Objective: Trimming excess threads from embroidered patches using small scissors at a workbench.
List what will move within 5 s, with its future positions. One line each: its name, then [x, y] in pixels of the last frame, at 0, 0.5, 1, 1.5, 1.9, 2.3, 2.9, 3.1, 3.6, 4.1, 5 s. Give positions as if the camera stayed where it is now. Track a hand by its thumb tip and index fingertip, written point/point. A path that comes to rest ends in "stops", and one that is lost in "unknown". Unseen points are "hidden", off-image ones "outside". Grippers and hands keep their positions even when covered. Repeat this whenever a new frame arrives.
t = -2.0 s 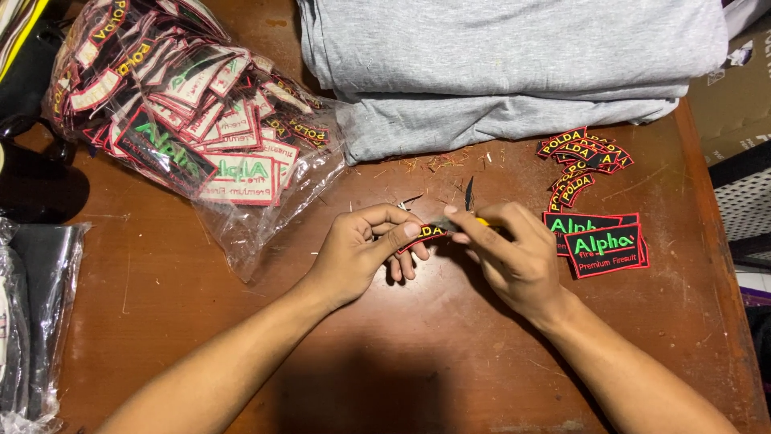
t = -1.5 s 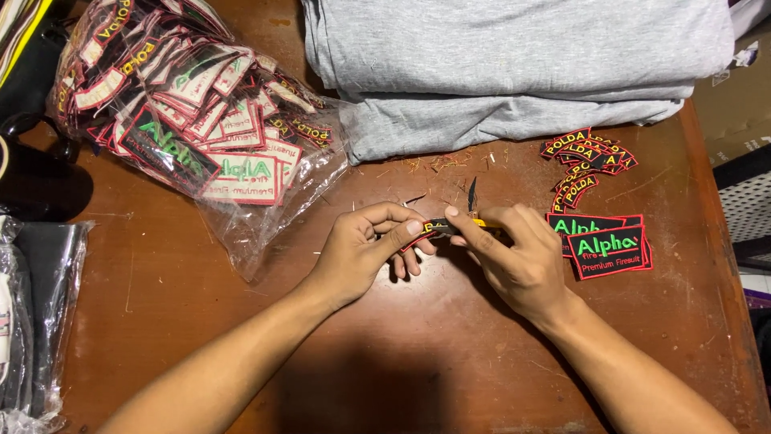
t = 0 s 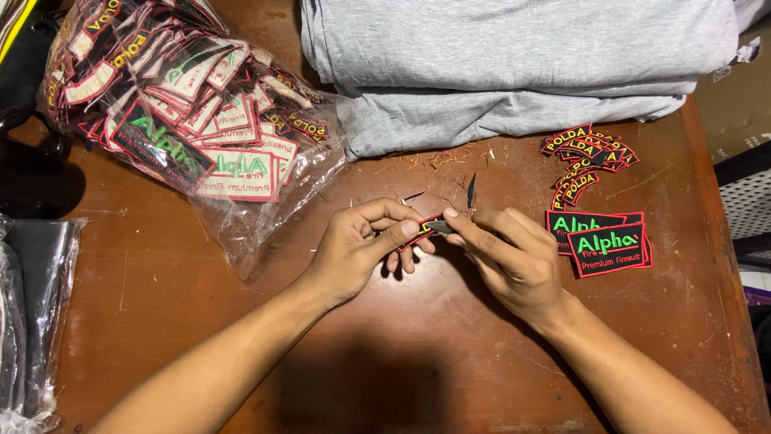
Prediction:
curved black POLDA patch with red border: [420, 231] [421, 232] [421, 229] [423, 232] [421, 234] [417, 231] [418, 237] [418, 241] stops
left hand: [416, 226]/[425, 225] [417, 226]/[426, 225] [418, 222]/[426, 220] [428, 230]/[436, 213] [426, 228]/[429, 214] [422, 225]/[425, 218] [421, 228]/[421, 218] [422, 233]/[423, 225] stops

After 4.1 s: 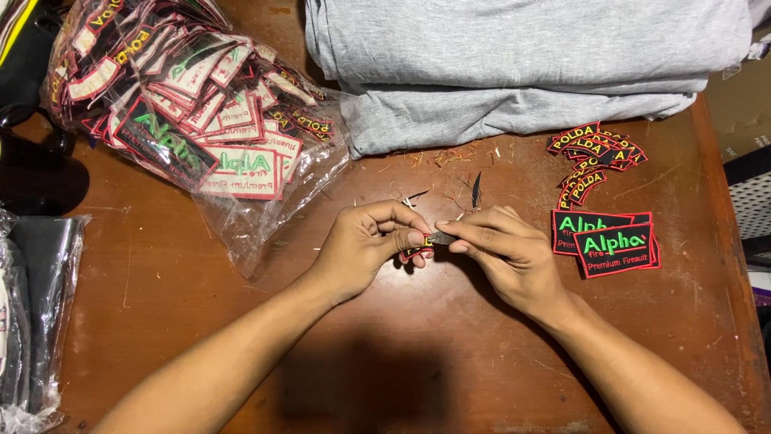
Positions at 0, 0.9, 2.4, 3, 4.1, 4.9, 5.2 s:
left hand: [425, 236]/[428, 229] [424, 232]/[429, 228] [431, 242]/[436, 239] [429, 235]/[434, 232] [428, 231]/[431, 217] [431, 243]/[415, 215] [432, 240]/[414, 218]
right hand: [452, 243]/[441, 228] [458, 233]/[448, 207] [449, 254]/[440, 231] [446, 253]/[437, 229] [456, 237]/[455, 202] [453, 244]/[453, 219] [452, 241]/[450, 219]

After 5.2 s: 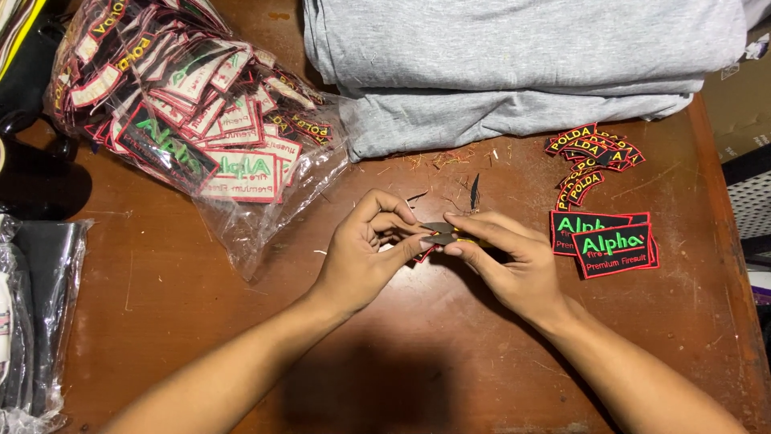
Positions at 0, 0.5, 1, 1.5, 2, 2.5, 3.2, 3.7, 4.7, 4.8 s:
curved black POLDA patch with red border: [424, 250] [427, 246] [428, 249] [428, 250] [430, 239] [436, 238] [433, 233] [429, 231] [431, 217] [430, 214]
small yellow-handled thread snips: [459, 236] [458, 237] [458, 240] [458, 241] [486, 218] [502, 228] [494, 236] [491, 241] [495, 235] [492, 233]
left hand: [430, 241]/[411, 220] [425, 239]/[410, 227] [430, 243]/[415, 231] [429, 243]/[413, 231] [430, 238]/[408, 200] [428, 234]/[413, 199] [406, 241]/[417, 197] [415, 230]/[420, 198] [402, 219]/[405, 199] [396, 217]/[402, 197]
right hand: [449, 243]/[447, 220] [446, 245]/[447, 220] [446, 248]/[449, 223] [448, 249]/[448, 225] [469, 224]/[473, 195] [460, 231]/[456, 232] [458, 224]/[455, 227] [453, 230]/[448, 229] [455, 225]/[455, 216] [459, 223]/[458, 213]

